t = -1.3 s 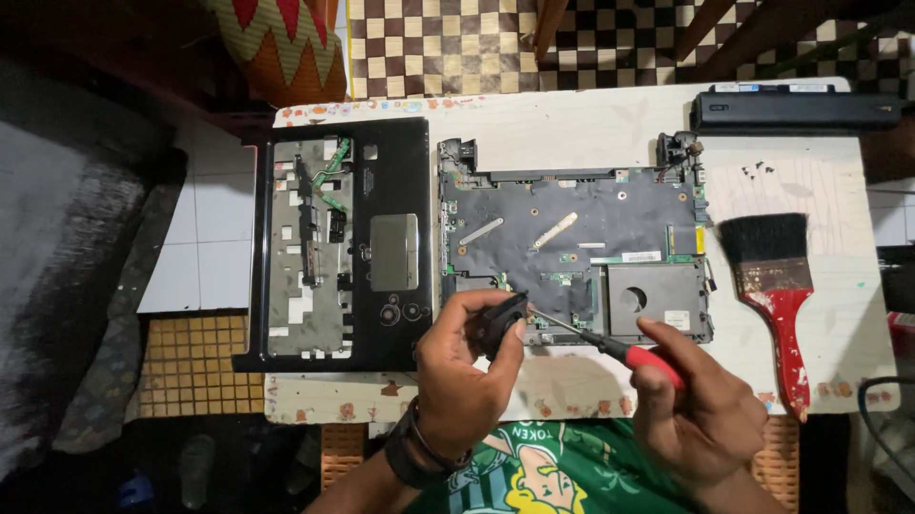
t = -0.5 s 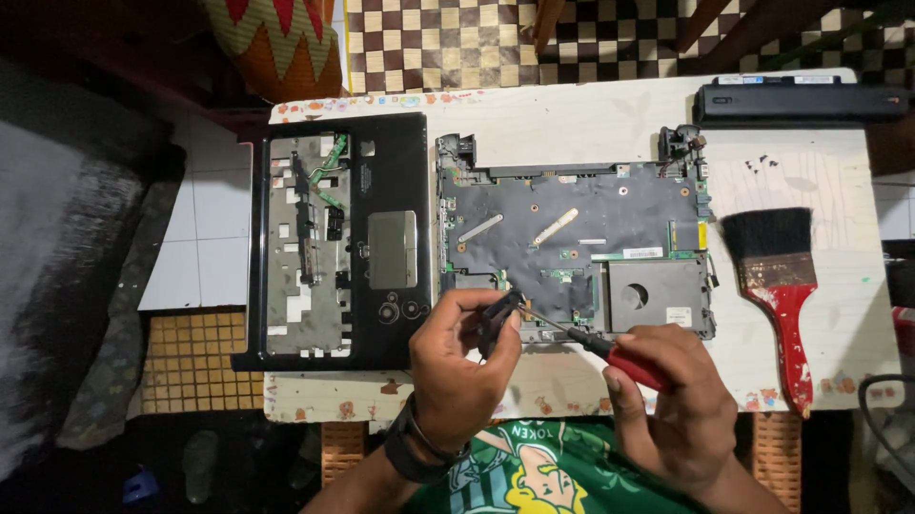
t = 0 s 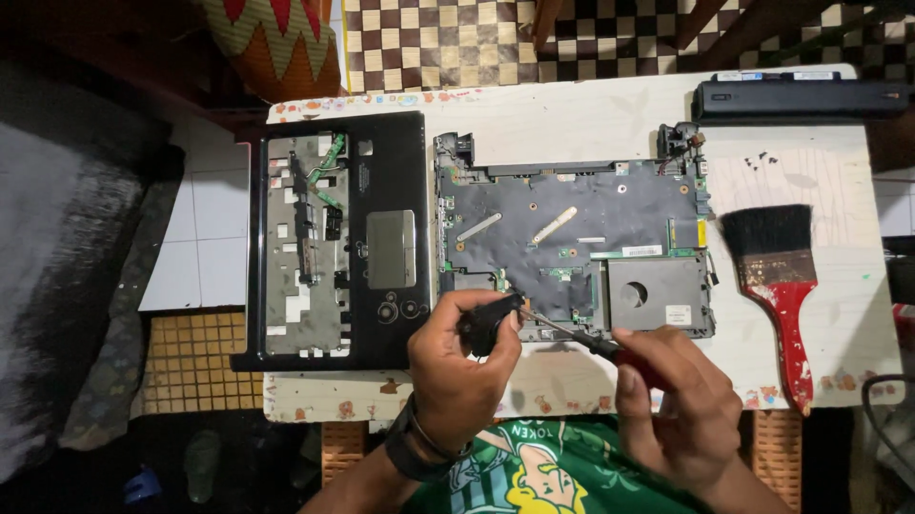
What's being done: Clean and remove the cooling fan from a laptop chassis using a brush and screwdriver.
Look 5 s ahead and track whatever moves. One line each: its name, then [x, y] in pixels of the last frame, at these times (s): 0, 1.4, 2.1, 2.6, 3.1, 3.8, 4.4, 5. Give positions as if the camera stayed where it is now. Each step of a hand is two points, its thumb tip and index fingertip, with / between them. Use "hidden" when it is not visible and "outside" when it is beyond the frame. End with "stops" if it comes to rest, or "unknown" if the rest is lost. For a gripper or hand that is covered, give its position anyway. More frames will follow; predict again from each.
black laptop cooling fan: [489, 321] [492, 319] [496, 318] [493, 313] [487, 307] [491, 315] [492, 316] [519, 316]
red-handled screwdriver: [603, 347] [604, 349] [613, 336] [603, 341] [599, 341] [584, 339] [593, 345] [607, 341]
left hand: [514, 319]/[502, 298] [514, 314]/[504, 293] [518, 314]/[509, 294] [513, 308]/[504, 290] [509, 308]/[499, 286] [512, 312]/[505, 290] [513, 314]/[506, 292] [539, 318]/[527, 291]
right hand: [626, 371]/[626, 330] [651, 360]/[630, 320] [618, 349]/[640, 324] [635, 351]/[620, 315] [603, 360]/[631, 317] [599, 349]/[591, 323] [611, 340]/[606, 316] [567, 355]/[573, 335]

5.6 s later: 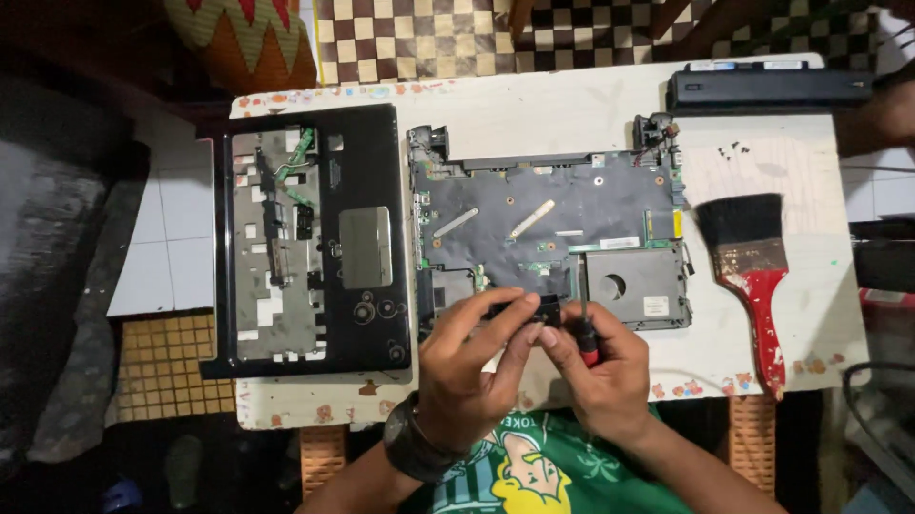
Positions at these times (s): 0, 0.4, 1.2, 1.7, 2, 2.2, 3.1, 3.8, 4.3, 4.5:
black laptop cooling fan: [532, 311] [529, 314] [526, 326] [516, 349] [507, 343] [502, 335] [500, 328] [499, 323] stops
red-handled screwdriver: [586, 331] [585, 330] [581, 338] [602, 348] [606, 353] [604, 357] [581, 380] [577, 372] [587, 371] [577, 363]
left hand: [533, 324]/[531, 300] [529, 324]/[522, 308] [534, 348]/[521, 310] [541, 371]/[502, 330] [539, 368]/[495, 328] [521, 343]/[488, 318] [504, 339]/[491, 312] [495, 330]/[490, 311] [506, 331]/[497, 303] [497, 329]/[491, 303]
right hand: [545, 335]/[555, 327] [547, 332]/[554, 322] [539, 341]/[549, 324] [567, 363]/[558, 337] [597, 370]/[588, 321] [614, 378]/[613, 337] [578, 394]/[572, 356] [570, 389]/[565, 352] [582, 384]/[601, 369] [601, 414]/[615, 345]

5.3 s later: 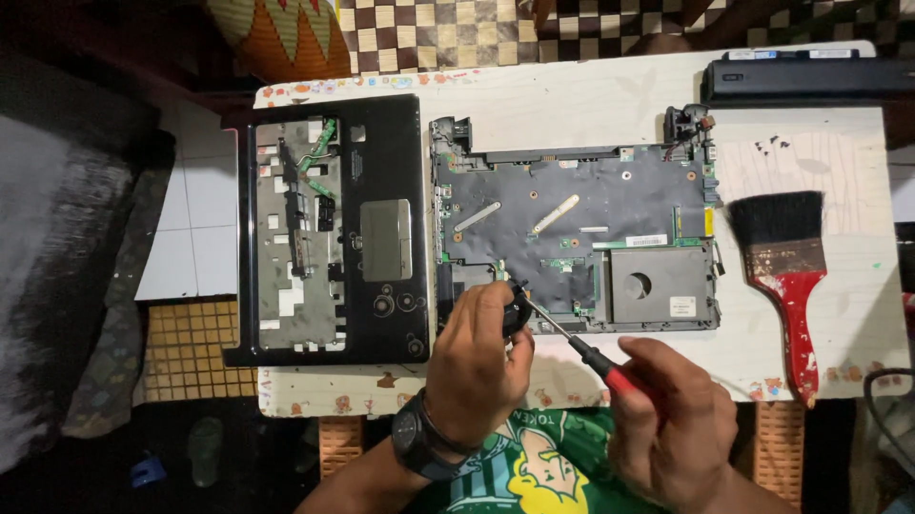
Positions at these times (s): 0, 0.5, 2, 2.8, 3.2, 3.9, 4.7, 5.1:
black laptop cooling fan: [515, 313] [514, 315] [516, 335] [516, 330] [516, 331] [515, 329] [513, 326] [526, 329]
red-handled screwdriver: [596, 360] [599, 361] [608, 405] [603, 393] [602, 391] [603, 395] [603, 396] [685, 407]
left hand: [518, 323]/[512, 296] [517, 327]/[511, 299] [542, 350]/[509, 315] [537, 341]/[511, 311] [535, 342]/[510, 313] [533, 338]/[512, 310] [526, 336]/[509, 308] [538, 334]/[521, 318]
right hand: [632, 391]/[641, 339] [612, 394]/[637, 357] [634, 445]/[631, 419] [621, 442]/[619, 399] [630, 434]/[620, 401] [607, 434]/[620, 396] [608, 427]/[615, 417] [651, 412]/[642, 381]

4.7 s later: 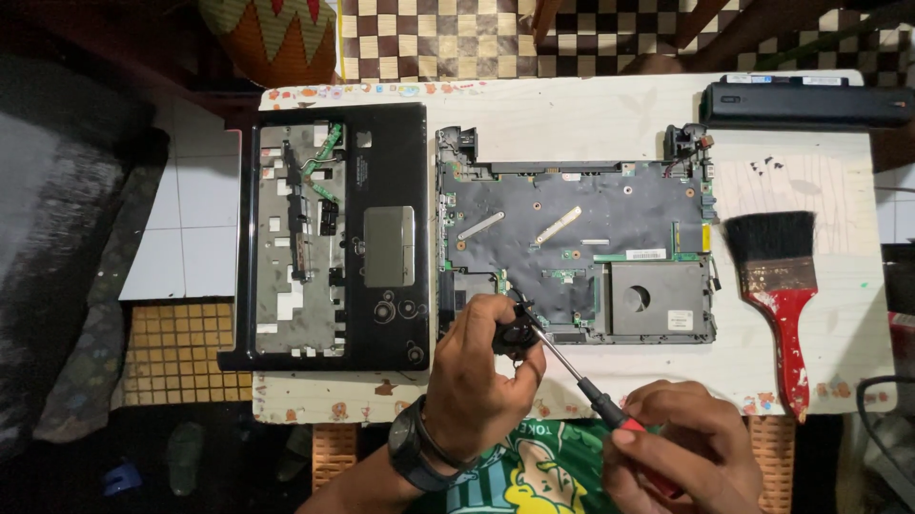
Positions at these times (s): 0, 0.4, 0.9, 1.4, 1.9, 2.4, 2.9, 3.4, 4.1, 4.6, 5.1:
black laptop cooling fan: [515, 336] [528, 338] [537, 338] [540, 337] [525, 328] [521, 327] [517, 327] [508, 325] stops
red-handled screwdriver: [605, 407] [683, 420] [593, 373] [583, 360] [700, 285] [836, 185] [819, 178] [841, 190] [824, 196] [808, 198] [808, 197]
left hand: [527, 346]/[512, 317] [539, 344]/[524, 327] [540, 338]/[536, 314] [554, 334]/[540, 320] [533, 340]/[522, 316] [541, 337]/[515, 310] [537, 338]/[513, 308] [540, 342]/[499, 307] stops
right hand: [609, 438]/[617, 428] [650, 424]/[641, 393] [558, 346]/[560, 322] [554, 335]/[563, 323] [669, 265]/[673, 265] [796, 181]/[816, 208] [782, 180]/[783, 190] [804, 178]/[800, 183] [806, 205]/[800, 172] [791, 208]/[775, 184] [790, 204]/[779, 173]

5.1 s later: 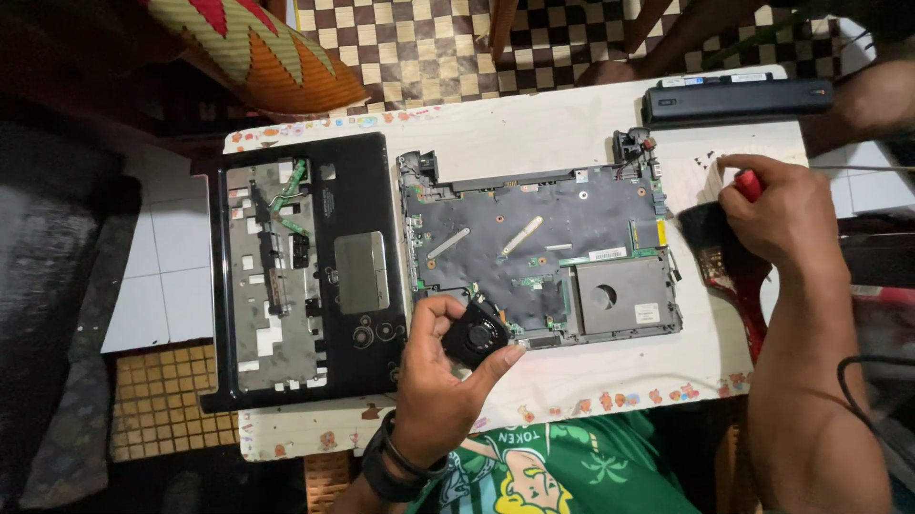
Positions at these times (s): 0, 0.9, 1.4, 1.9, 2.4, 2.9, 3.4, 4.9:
black laptop cooling fan: [475, 336] [474, 328] [492, 308] [514, 325] [525, 338] [531, 350] stops
red-handled screwdriver: [752, 183] [767, 188] [659, 307] [586, 348] [602, 339] [614, 363] [615, 375] [625, 386]
left hand: [516, 349]/[467, 315] [513, 340]/[464, 308] [482, 310]/[460, 267] [516, 334]/[498, 301] [535, 367]/[514, 307] [542, 383]/[511, 319] [541, 380]/[511, 323] [541, 363]/[519, 326]
right hand: [737, 191]/[724, 163] [747, 193]/[740, 164] [627, 306]/[610, 288] [538, 354]/[551, 336] [558, 339]/[559, 337] [573, 364]/[560, 350] [566, 375]/[558, 361] [557, 382]/[570, 369]

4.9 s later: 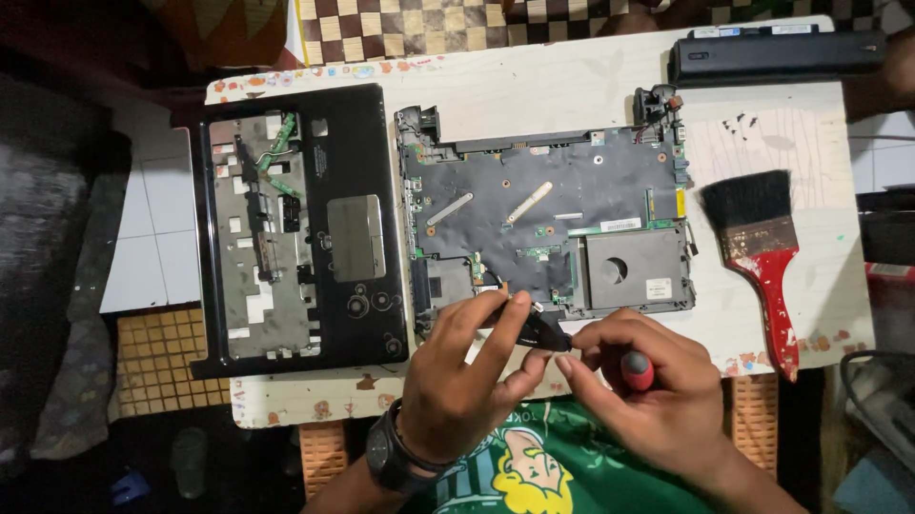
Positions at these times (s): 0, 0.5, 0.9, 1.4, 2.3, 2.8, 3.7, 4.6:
black laptop cooling fan: [538, 331] [537, 318] [539, 306] [534, 312] [539, 320] [549, 347] [525, 344] [526, 367]
red-handled screwdriver: [636, 370] [624, 355] [617, 337] [622, 328] [674, 328] [661, 341] [696, 367] [711, 387]
left hand: [546, 342]/[524, 302] [540, 327]/[526, 298] [539, 312]/[524, 285] [545, 330]/[522, 280] [550, 339]/[527, 283] [554, 370]/[544, 309] [535, 386]/[520, 301] [529, 400]/[527, 323]
right hand: [562, 362]/[577, 349] [562, 341]/[571, 334] [559, 324]/[569, 318] [562, 331]/[573, 328] [630, 328]/[610, 311] [617, 333]/[599, 317] [653, 354]/[619, 329] [834, 443]/[750, 370]

